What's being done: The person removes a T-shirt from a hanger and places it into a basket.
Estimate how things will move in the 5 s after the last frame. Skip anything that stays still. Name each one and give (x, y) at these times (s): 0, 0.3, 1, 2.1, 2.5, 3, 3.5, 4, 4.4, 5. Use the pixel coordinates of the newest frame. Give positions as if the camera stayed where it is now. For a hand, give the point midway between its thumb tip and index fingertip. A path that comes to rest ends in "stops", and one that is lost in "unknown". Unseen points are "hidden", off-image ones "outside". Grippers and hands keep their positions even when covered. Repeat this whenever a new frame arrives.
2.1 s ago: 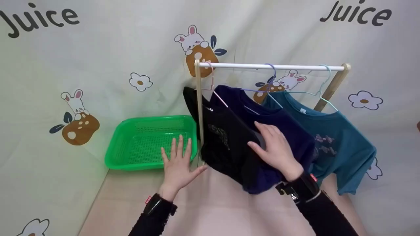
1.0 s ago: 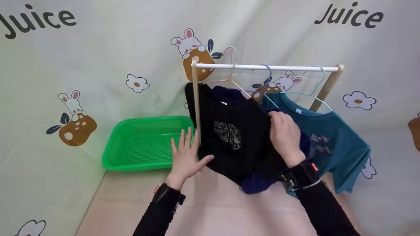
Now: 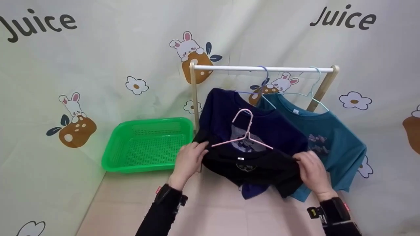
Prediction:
black T-shirt: (249, 167) (247, 168) (243, 172) (243, 171) (238, 177) (234, 177) (233, 183) (231, 186) stops
pink hanger: (247, 139) (244, 139) (251, 149) (259, 138) (257, 131) (261, 125) (259, 106) (254, 97) (251, 98) (249, 103)
left hand: (205, 148) (203, 154) (209, 159) (204, 158) (212, 167) (204, 179) (185, 178) (179, 174) (184, 177) (210, 174)
right hand: (293, 159) (282, 156) (250, 146) (271, 139) (268, 131) (271, 124) (262, 97) (253, 84) (249, 87) (249, 92)

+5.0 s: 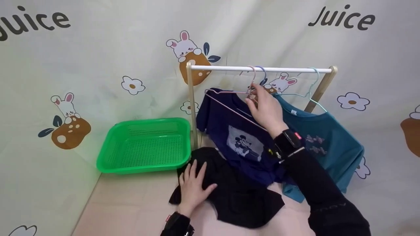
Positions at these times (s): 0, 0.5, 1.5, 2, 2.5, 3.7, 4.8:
black T-shirt: (230, 190) (230, 190) (226, 192) (211, 176) (176, 133) (137, 146) (137, 146)
blue hanger: (262, 82) (262, 82) (262, 82) (262, 82) (262, 82) (262, 82) (262, 95)
left hand: (208, 175) (222, 184) (213, 190) (191, 156) (143, 113) (149, 127) unknown
right hand: (247, 93) (242, 112) (245, 138) (249, 147) (260, 143) (273, 110) (265, 99)

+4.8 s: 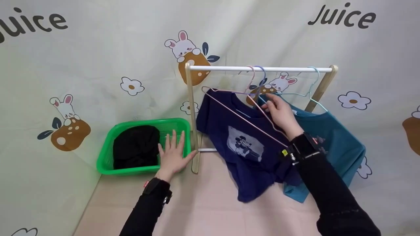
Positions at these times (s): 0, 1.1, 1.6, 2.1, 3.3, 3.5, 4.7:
navy Mickey Mouse T-shirt: (248, 142) (266, 151) (268, 159) (267, 165) (250, 170) (250, 171) (247, 174)
blue hanger: (260, 97) (286, 116) (289, 135) (287, 150) (256, 169) (258, 166) (260, 153)
right hand: (265, 99) (287, 118) (293, 139) (290, 156) (261, 170) (262, 168) (269, 156)

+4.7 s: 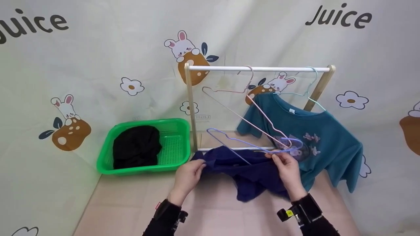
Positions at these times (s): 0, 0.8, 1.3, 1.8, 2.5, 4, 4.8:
navy Mickey Mouse T-shirt: (246, 172) (240, 174) (242, 175) (242, 175) (242, 175) (243, 176) (251, 180)
blue hanger: (259, 151) (268, 132) (298, 125) (312, 127) (295, 117) (288, 107) (288, 107)
left hand: (203, 166) (208, 185) (210, 181) (213, 182) (215, 181) (218, 192) (207, 173)
right hand: (268, 155) (276, 147) (310, 141) (323, 141) (303, 123) (286, 107) (294, 131)

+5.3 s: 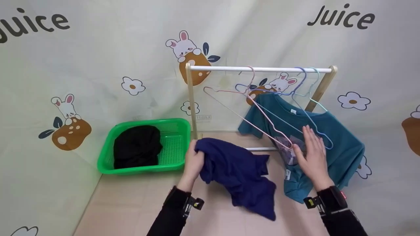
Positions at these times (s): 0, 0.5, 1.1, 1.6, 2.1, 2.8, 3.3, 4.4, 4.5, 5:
navy Mickey Mouse T-shirt: (236, 174) (184, 138) (156, 117) (166, 141) stops
teal T-shirt: (304, 139) (304, 139) (304, 139) (304, 139) (304, 139) (304, 139) (304, 139) (309, 141) (309, 145) (306, 154)
mint green hanger: (309, 99) (309, 99) (309, 99) (309, 99) (309, 99) (309, 99) (309, 99) (320, 98) (320, 104) (322, 126)
left hand: (200, 146) (154, 112) (121, 81) (148, 122) (161, 139) (177, 146) (188, 154) (213, 172) (214, 173) (214, 176)

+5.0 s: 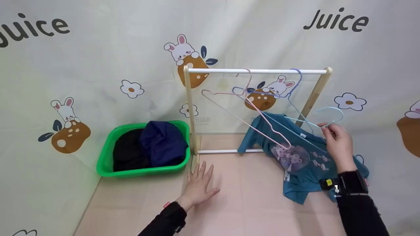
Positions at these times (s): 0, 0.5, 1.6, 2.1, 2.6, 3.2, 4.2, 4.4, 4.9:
teal T-shirt: (303, 155) (301, 161) (284, 168) (275, 169) (272, 171) (261, 176) (257, 181) (256, 182) (254, 184)
mint green hanger: (320, 128) (323, 142) (271, 176) (260, 183) (257, 180) (258, 168) (249, 140) (249, 130) (250, 108)
left hand: (213, 179) (212, 182) (223, 182) (230, 181) (224, 180) (201, 169) (214, 185) (210, 187) (192, 181)
right hand: (320, 129) (324, 145) (275, 179) (263, 182) (265, 180) (273, 170) (258, 141) (259, 130) (253, 104)

